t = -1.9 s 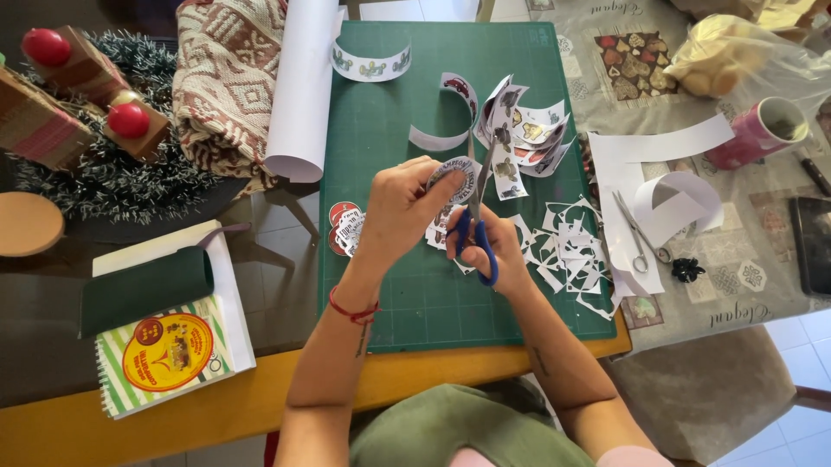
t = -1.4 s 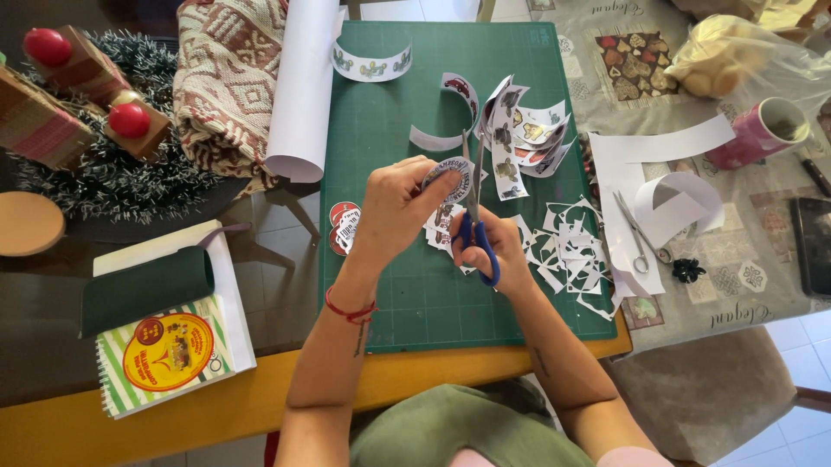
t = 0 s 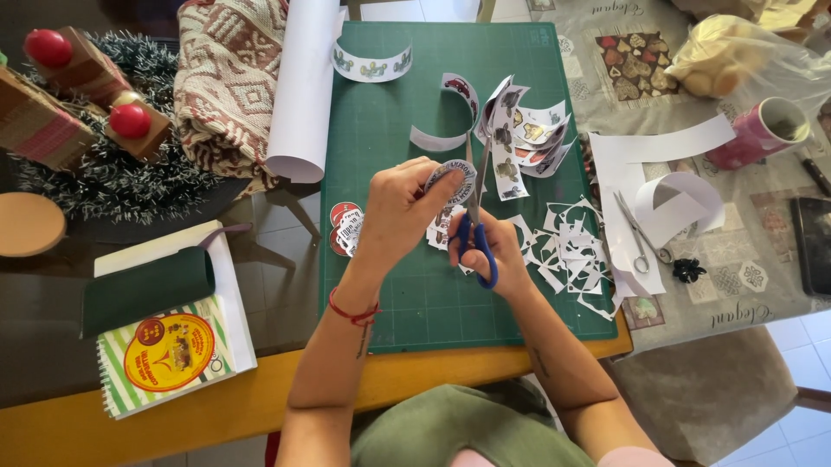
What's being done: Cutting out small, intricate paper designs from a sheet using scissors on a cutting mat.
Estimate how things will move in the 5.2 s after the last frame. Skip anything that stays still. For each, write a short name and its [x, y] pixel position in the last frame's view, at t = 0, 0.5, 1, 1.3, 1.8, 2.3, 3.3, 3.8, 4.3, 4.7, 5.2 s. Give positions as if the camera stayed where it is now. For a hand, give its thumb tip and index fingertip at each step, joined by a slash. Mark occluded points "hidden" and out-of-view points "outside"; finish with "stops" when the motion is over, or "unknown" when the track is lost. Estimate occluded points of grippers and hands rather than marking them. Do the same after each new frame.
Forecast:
round sticker with black lettering: [452, 183] [462, 188] [459, 189] [451, 182] [450, 183] [448, 183] [439, 171] [450, 180] [450, 181] [447, 179] [445, 177]
left hand: [458, 173]/[435, 206] [469, 180]/[452, 206] [466, 180]/[452, 203] [457, 176]/[443, 197] [459, 173]/[445, 196] [456, 175]/[445, 195] [451, 170]/[434, 188] [461, 176]/[437, 197] [466, 174]/[449, 193] [458, 174]/[442, 194] [456, 172]/[440, 191]

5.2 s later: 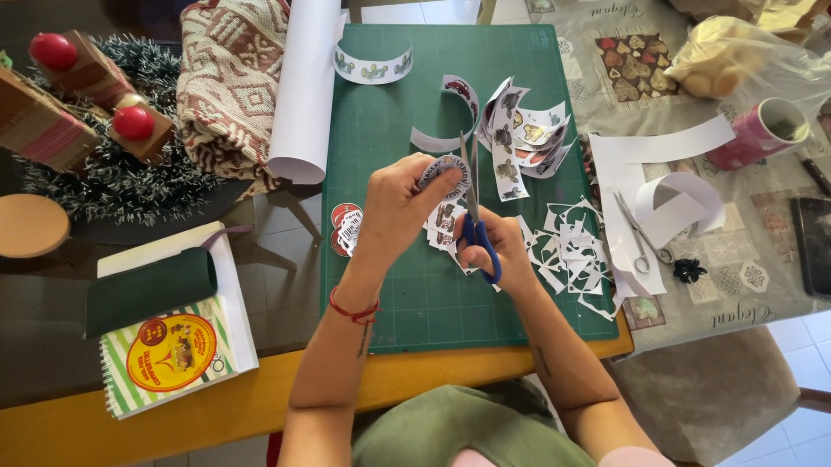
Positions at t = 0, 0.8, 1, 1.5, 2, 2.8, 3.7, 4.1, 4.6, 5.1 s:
blue-handled scissors: [473, 214] [511, 167] [516, 164] [521, 165] [518, 169] [517, 170] [514, 167] [441, 193] [443, 172] [442, 172]
round sticker with black lettering: [445, 178] [361, 217] stops
paper piece with dark figure print: hidden [446, 214] [446, 214] [439, 187] [437, 181] [423, 165] [440, 149] [406, 122] [413, 116] [412, 105]
left hand: [456, 173]/[441, 191] [389, 199]/[368, 182] [445, 217]/[417, 188] [432, 185]/[430, 170] [438, 191]/[434, 181] [437, 160]/[433, 161] [448, 154]/[448, 177] [406, 129]/[403, 161] [419, 134]/[415, 165] [417, 127]/[420, 155]
right hand: [457, 258]/[453, 239] [524, 167]/[482, 179] [549, 163]/[485, 166] [546, 164]/[487, 166] [539, 168]/[482, 169] [532, 170]/[484, 169] [460, 189]/[477, 162] [416, 246]/[424, 206] [420, 223]/[418, 203] [426, 221]/[417, 204]

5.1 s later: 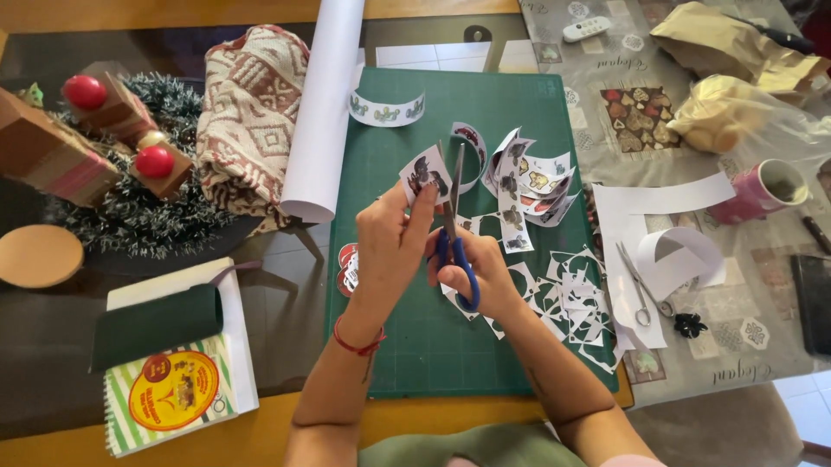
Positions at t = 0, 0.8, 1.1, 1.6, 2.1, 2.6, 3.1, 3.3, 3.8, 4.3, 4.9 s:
paper piece with dark figure print: [426, 178] [442, 192] [435, 190] [433, 185] [428, 187] [438, 188] [440, 190] [438, 190] [452, 194] [446, 194] [441, 194]
left hand: [429, 190]/[430, 215] [443, 203]/[433, 230] [437, 200]/[430, 227] [433, 193]/[426, 223] [429, 197]/[426, 225] [431, 195]/[432, 228] [435, 196]/[432, 231] [433, 196]/[431, 231] [442, 199]/[439, 237] [443, 199]/[439, 235] [433, 197]/[431, 230]
right hand: [433, 280]/[424, 256] [446, 288]/[435, 267] [440, 284]/[428, 258] [443, 282]/[433, 259] [443, 286]/[437, 266] [442, 287]/[439, 266] [450, 289]/[438, 264] [448, 289]/[437, 263] [452, 287]/[446, 265] [453, 287]/[445, 264] [455, 287]/[451, 267]

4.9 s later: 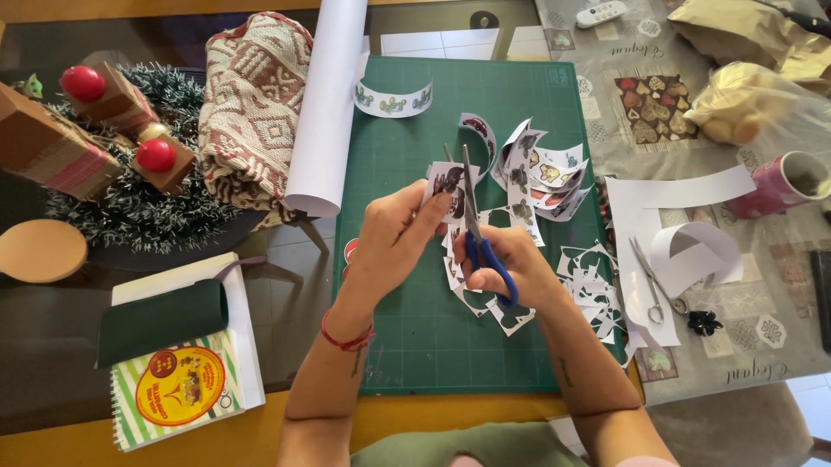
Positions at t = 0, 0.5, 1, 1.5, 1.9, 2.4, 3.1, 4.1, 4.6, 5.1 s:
paper piece with dark figure print: [452, 191] [459, 194] [454, 195] [452, 195] [455, 197] [471, 206] [473, 207] [482, 220] [486, 219] [477, 219]
left hand: [444, 194]/[441, 228] [446, 198]/[445, 228] [442, 198]/[439, 229] [435, 192]/[431, 228] [440, 194]/[430, 231] [460, 203]/[452, 244] [459, 203]/[453, 246] [457, 206]/[466, 226] [460, 206]/[472, 224] [459, 202]/[465, 222]
right hand: [465, 287]/[460, 265] [463, 289]/[448, 260] [471, 294]/[460, 270] [467, 295]/[464, 272] [467, 295]/[459, 269] [482, 293]/[467, 270] [487, 291]/[461, 265] [481, 299]/[475, 275] [479, 298]/[466, 273] [484, 296]/[468, 276]

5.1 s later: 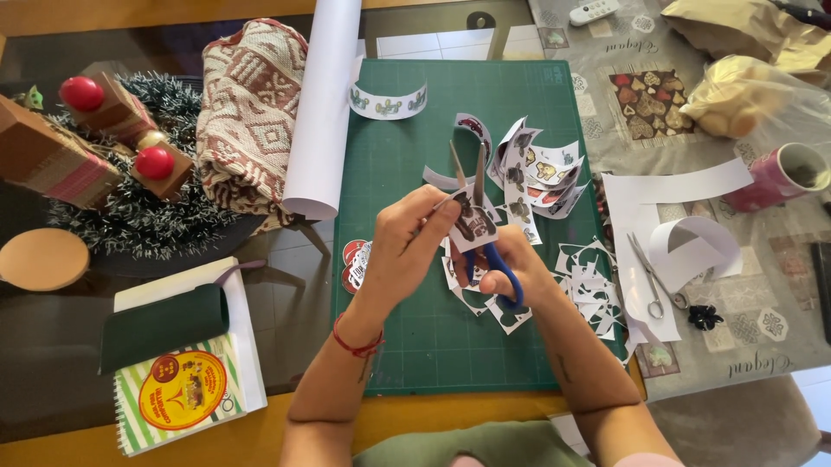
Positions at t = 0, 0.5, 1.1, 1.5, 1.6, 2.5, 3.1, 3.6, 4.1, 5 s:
paper piece with dark figure print: [470, 218] [454, 219] [451, 221] [437, 218] [436, 219] [453, 219] [468, 216] [473, 218] [461, 217] [455, 203]
left hand: [451, 201]/[458, 221] [443, 201]/[444, 224] [444, 205]/[433, 227] [433, 196]/[434, 215] [435, 195]/[434, 214] [445, 195]/[442, 223] [460, 201]/[453, 226] [467, 203]/[454, 227] [454, 198]/[455, 214] [450, 208]/[450, 220]
right hand: [479, 295]/[464, 276] [483, 300]/[459, 272] [479, 301]/[465, 278] [476, 304]/[464, 280] [475, 303]/[464, 280] [487, 291]/[453, 270] [490, 273]/[457, 259] [487, 273]/[461, 261] [476, 282]/[459, 268] [472, 284]/[461, 267]

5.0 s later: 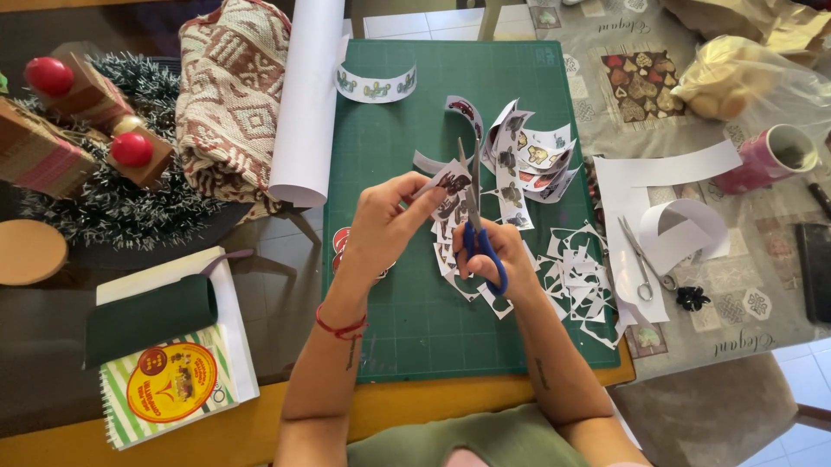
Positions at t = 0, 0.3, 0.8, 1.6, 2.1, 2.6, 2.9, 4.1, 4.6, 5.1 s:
blue-handled scissors: [474, 221] [472, 222] [467, 224] [465, 226] [466, 227] [459, 230] [461, 232] [478, 223] stops
paper piece with dark figure print: [447, 188] [441, 187] [434, 183] [435, 177] [439, 182] [433, 178] [436, 182] [456, 202] [453, 199] [447, 191]
left hand: [442, 193]/[442, 205] [434, 190]/[435, 201] [424, 181]/[426, 191] [429, 180]/[427, 211] [433, 186]/[425, 217] [424, 179]/[423, 201] [429, 182]/[427, 203] [455, 204]/[441, 223] [452, 202]/[437, 222] [438, 190]/[431, 218]
right hand: [465, 270]/[453, 253] [462, 271]/[453, 256] [458, 272]/[453, 258] [453, 274]/[449, 257] [456, 277]/[447, 257] [451, 284]/[449, 265] [452, 286]/[445, 265] [484, 277]/[454, 250] [479, 282]/[457, 256] [474, 283]/[459, 259]

